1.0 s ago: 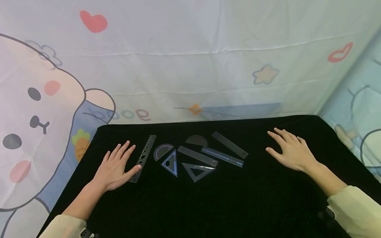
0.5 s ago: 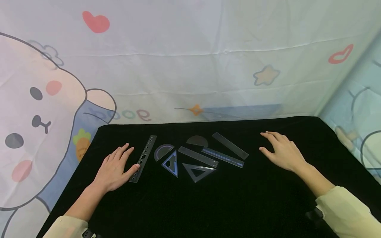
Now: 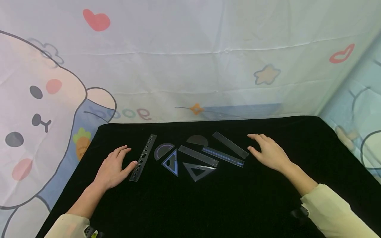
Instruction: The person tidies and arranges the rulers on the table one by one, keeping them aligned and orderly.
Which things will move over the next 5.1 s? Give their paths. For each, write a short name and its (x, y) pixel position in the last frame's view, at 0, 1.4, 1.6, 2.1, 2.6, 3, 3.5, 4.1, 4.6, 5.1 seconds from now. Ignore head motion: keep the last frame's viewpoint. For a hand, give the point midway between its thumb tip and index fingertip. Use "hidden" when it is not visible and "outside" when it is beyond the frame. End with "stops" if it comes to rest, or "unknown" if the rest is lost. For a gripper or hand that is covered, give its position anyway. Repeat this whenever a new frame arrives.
right hand: (244, 140) (212, 150) (207, 150) (195, 151) (186, 153) (176, 156) (165, 160) (158, 159) (153, 159) (151, 159)

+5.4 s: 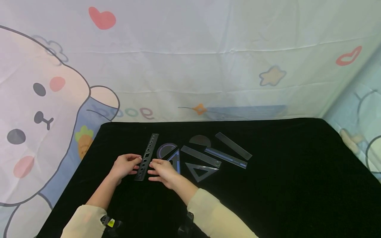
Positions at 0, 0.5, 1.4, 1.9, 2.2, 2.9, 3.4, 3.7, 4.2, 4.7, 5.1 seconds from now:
clear stencil ruler with cut-out shapes: (147, 157) (147, 157) (147, 157) (146, 157) (145, 157) (148, 163) (145, 172) (143, 174) (136, 177) (129, 181) (124, 181)
left hand: (142, 155) (143, 155) (144, 158) (144, 158) (144, 158) (145, 165) (143, 173) (140, 174) (135, 177) (127, 180) (123, 181)
right hand: (153, 159) (153, 159) (153, 159) (152, 158) (152, 158) (152, 158) (153, 159) (151, 162) (145, 165) (138, 168) (134, 167)

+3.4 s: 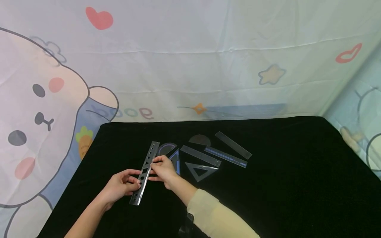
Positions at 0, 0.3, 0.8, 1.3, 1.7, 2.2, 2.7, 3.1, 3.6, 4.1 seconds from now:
clear stencil ruler with cut-out shapes: (145, 172) (143, 174) (136, 178) (128, 181) (124, 181) (118, 183) (116, 185) stops
left hand: (143, 174) (140, 175) (135, 177) (127, 181) (123, 181) (118, 183) (115, 186) (115, 186) (115, 187) (114, 183)
right hand: (153, 159) (150, 162) (144, 165) (138, 168) (134, 167) (128, 170) (125, 172) (124, 172) (125, 172) (126, 175)

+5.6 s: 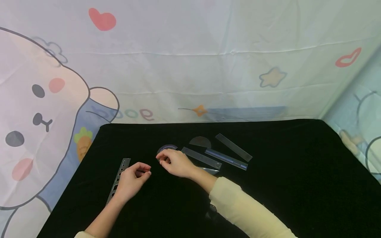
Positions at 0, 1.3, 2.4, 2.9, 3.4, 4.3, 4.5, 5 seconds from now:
plain clear straight ruler: (202, 158) (202, 158) (202, 160) (201, 160) (203, 159) (195, 156) (193, 156) (186, 159)
left hand: (151, 167) (179, 153) (187, 150) (189, 148) (190, 146) (192, 151) (191, 153) (185, 156)
right hand: (160, 158) (189, 143) (194, 146) (194, 148) (195, 148) (191, 145) (190, 146) (185, 149)

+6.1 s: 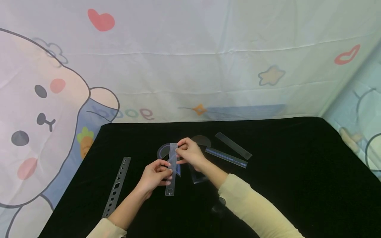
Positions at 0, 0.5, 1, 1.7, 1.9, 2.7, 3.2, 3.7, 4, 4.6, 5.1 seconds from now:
plain clear straight ruler: (171, 169) (163, 176) (152, 183) (138, 187) (135, 188) (130, 190) (127, 191) stops
left hand: (171, 165) (163, 172) (153, 176) (143, 179) (141, 181) (135, 183) (132, 185) (131, 185) stops
right hand: (176, 146) (170, 152) (161, 157) (151, 161) (150, 162) (143, 164) (142, 165) (141, 165) (141, 167) stops

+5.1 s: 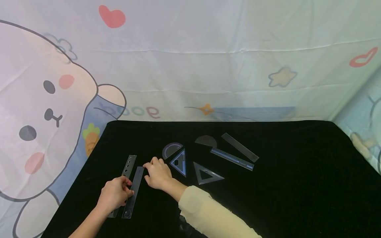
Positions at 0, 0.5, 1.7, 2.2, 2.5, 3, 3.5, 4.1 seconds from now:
plain clear straight ruler: (133, 192) (134, 192) (140, 188) stops
left hand: (135, 185) (134, 185) (137, 173) (151, 164) (158, 162) (172, 155) (188, 150) (201, 147)
right hand: (146, 168) (146, 168) (153, 161) (164, 162) (170, 161) (184, 156) (207, 155) (225, 148)

